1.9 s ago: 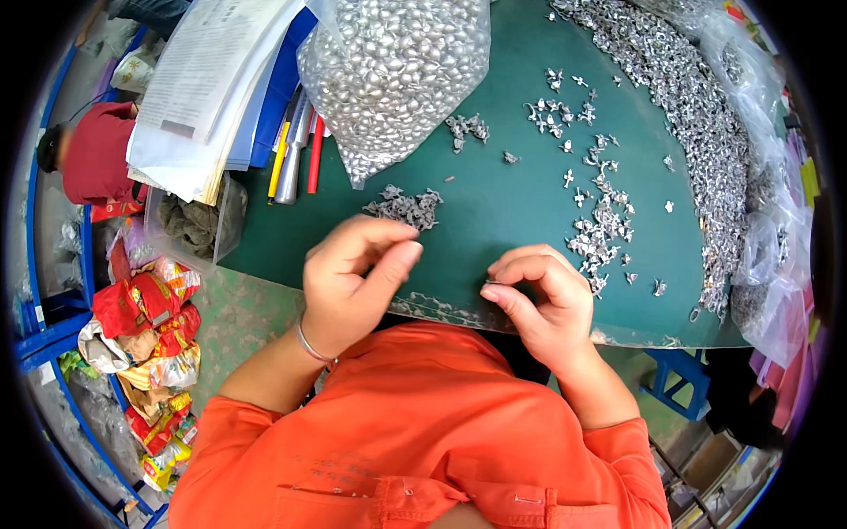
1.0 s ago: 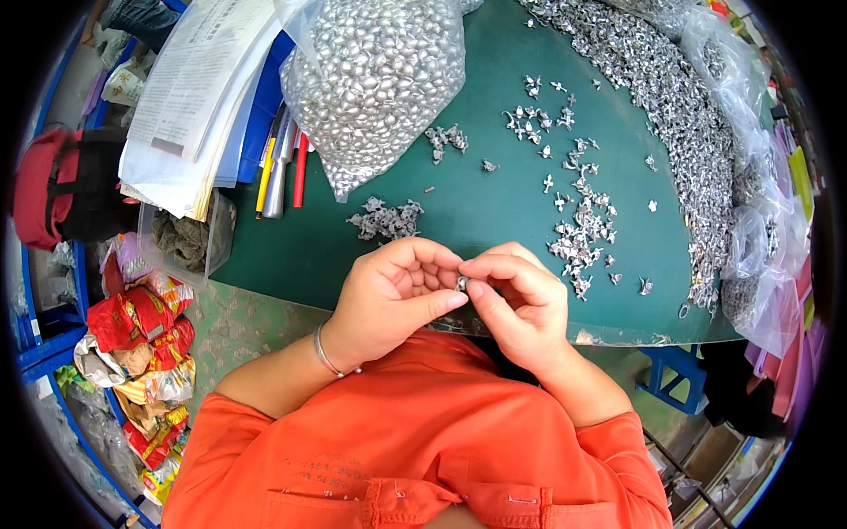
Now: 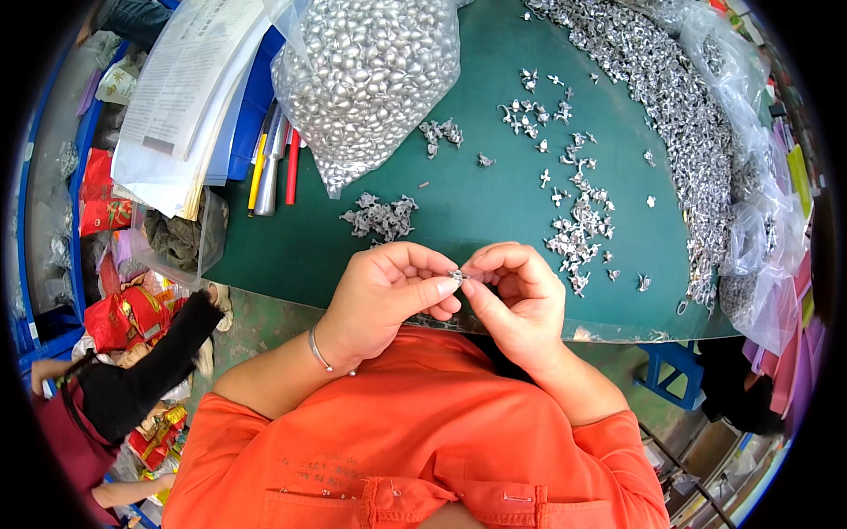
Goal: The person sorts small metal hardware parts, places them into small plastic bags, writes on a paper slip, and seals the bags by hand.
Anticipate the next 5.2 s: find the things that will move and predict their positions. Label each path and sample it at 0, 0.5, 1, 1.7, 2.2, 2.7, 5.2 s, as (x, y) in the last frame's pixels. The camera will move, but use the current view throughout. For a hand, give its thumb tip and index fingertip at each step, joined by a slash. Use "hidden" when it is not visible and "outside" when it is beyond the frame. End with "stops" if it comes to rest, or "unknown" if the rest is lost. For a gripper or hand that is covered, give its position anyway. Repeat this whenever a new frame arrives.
small heap of metal parts: (381, 217) (381, 217) (381, 217) (389, 231) (388, 238) stops
left hand: (445, 281)/(452, 269) (444, 280)/(451, 272) (450, 295)/(453, 261) (386, 255)/(379, 211) (349, 250)/(348, 239) stops
right hand: (466, 285)/(475, 262) (467, 287)/(478, 262) (473, 291)/(489, 272) (430, 238)/(405, 213) (472, 258)/(473, 248) (511, 260)/(511, 244) (506, 279)/(510, 258)

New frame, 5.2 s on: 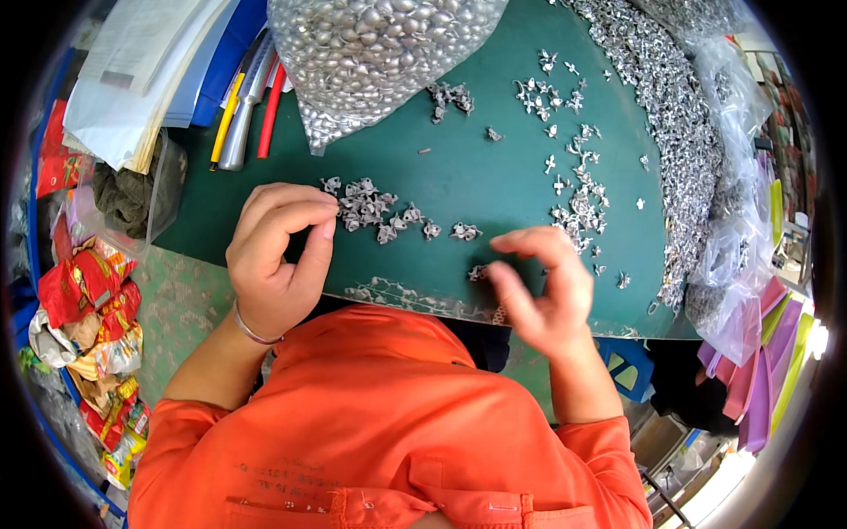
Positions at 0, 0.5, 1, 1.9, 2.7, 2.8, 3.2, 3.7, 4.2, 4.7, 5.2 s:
small heap of metal parts: (371, 209) (371, 209) (371, 209) (371, 209) (361, 199) (368, 206) (320, 204) stops
left hand: (324, 215)/(328, 208) (313, 213)/(317, 206) (313, 215)/(318, 210) (314, 218)/(317, 211) (367, 232)/(371, 200) (364, 230)/(364, 202) (277, 199)/(275, 190) (275, 195)/(274, 191) unknown
right hand: (499, 264)/(509, 243) (470, 251)/(468, 227) (443, 228)/(440, 206) (428, 225)/(420, 208) (448, 255)/(444, 245) (428, 235)/(423, 223) (428, 227)/(420, 210) (409, 210)/(398, 194) (423, 206)/(398, 187) (417, 216)/(407, 201) (385, 208)/(365, 192)

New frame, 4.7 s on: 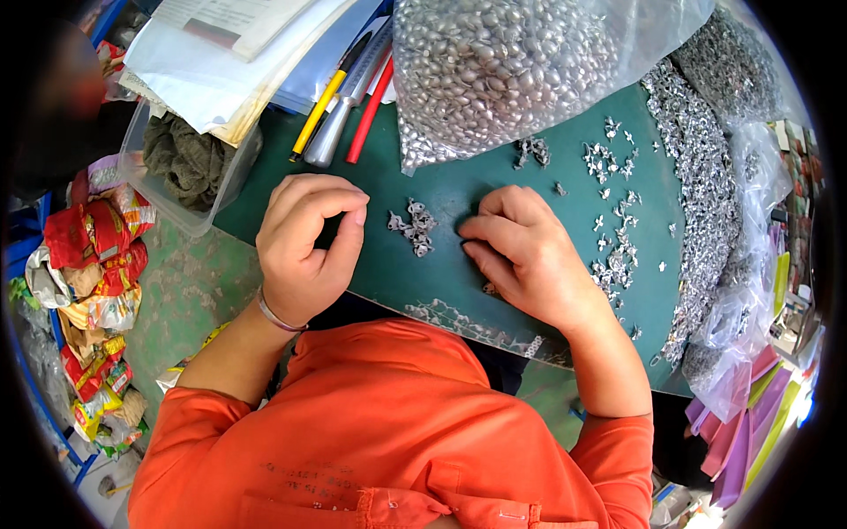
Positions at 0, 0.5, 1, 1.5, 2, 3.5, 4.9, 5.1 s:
left hand: (352, 206)/(358, 199) (356, 206)/(360, 200) (366, 227)/(371, 223) (398, 272)/(411, 269) (374, 259)/(382, 258) (351, 264)/(361, 253) (463, 284)/(476, 260) (464, 286)/(477, 260)
right hand: (481, 249)/(477, 235) (453, 237)/(442, 219) (506, 216)/(505, 200) (489, 248)/(479, 223) (489, 263)/(485, 252) (451, 298)/(452, 286) (485, 293)/(506, 282) (486, 287)/(506, 278)

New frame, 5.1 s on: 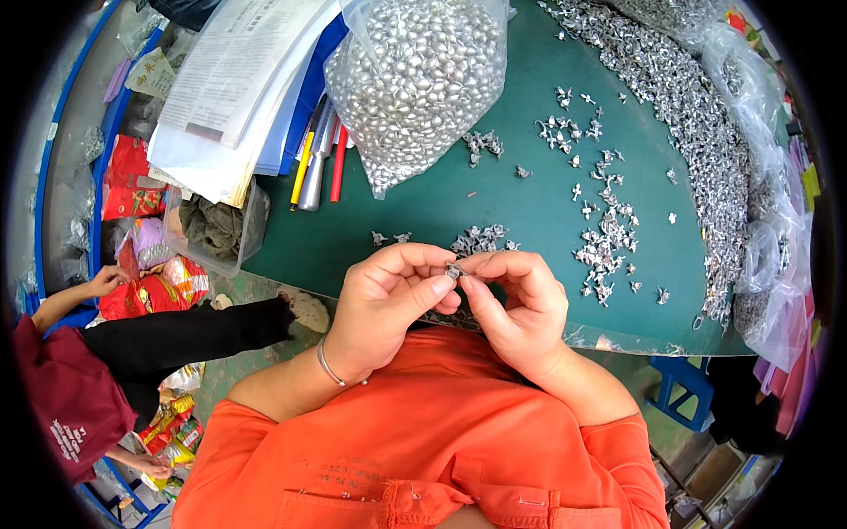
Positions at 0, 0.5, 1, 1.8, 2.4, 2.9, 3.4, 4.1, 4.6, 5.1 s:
small silver metal part: (454, 271) (452, 268) (478, 240) (483, 233) (481, 233) (487, 230) (488, 236) (487, 242) stops
left hand: (441, 280)/(450, 255) (442, 275)/(445, 260) (465, 248)/(468, 232) (473, 243)/(470, 230) (473, 248)/(465, 230) (480, 245)/(475, 226) (482, 252)/(476, 235) (481, 259)/(475, 239) (474, 262)/(471, 242) (471, 260)/(473, 241)
right hand: (465, 278)/(478, 265) (462, 272)/(475, 260) (489, 249)/(504, 230) (494, 235)/(511, 221) (493, 234)/(511, 215) (503, 228)/(520, 213) (502, 234)/(521, 218) (500, 240)/(518, 222) stops

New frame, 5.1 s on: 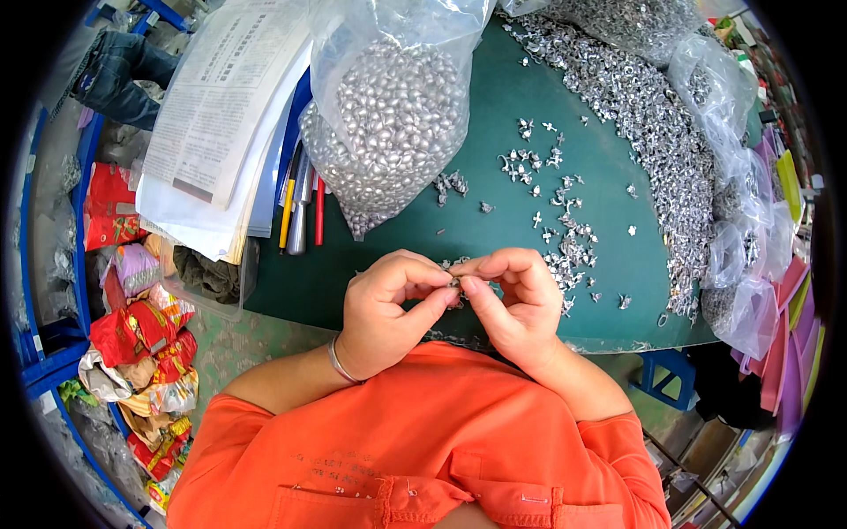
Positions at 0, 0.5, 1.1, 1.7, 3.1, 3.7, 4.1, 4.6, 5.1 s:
small heap of metal parts: hidden hidden (455, 279) (455, 279) (455, 279) (455, 279) (440, 279) (427, 282) (427, 282)
left hand: (443, 293)/(443, 278) (440, 289)/(441, 269) (348, 281)/(347, 278) (359, 292)/(362, 266) (369, 298)/(369, 289) (333, 291)/(328, 264) (336, 303)/(325, 265) (325, 288)/(314, 259) (338, 262)/(323, 242)
right hand: (467, 278)/(479, 264) (466, 284)/(482, 273) (491, 294)/(502, 289) (444, 312)/(437, 303) (422, 290)/(413, 282) (498, 299)/(514, 262) (432, 311)/(452, 254) (615, 141)/(645, 95) unknown

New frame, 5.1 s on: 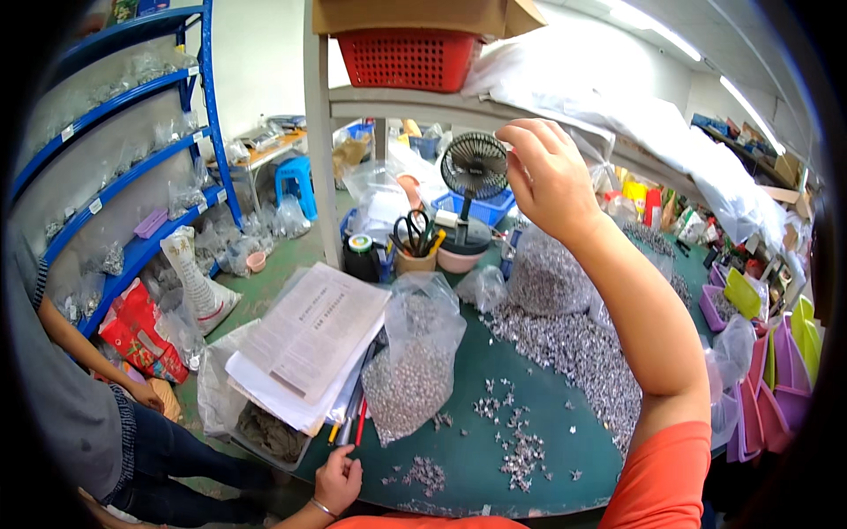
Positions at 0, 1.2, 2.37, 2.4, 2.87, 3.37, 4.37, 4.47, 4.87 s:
small clear zip bag: hidden hidden hidden hidden (521, 383) (401, 488) (364, 517) stops
left hand: (359, 463)/(350, 448) (360, 467)/(357, 453) (358, 469)/(356, 459) (356, 470)/(354, 459) (393, 491)/(390, 453) (385, 493)/(382, 497) (370, 520)/(376, 528) (367, 517)/(372, 527) (382, 527)/outside
right hand: (515, 160)/(507, 137) (498, 83)/(504, 78) unknown

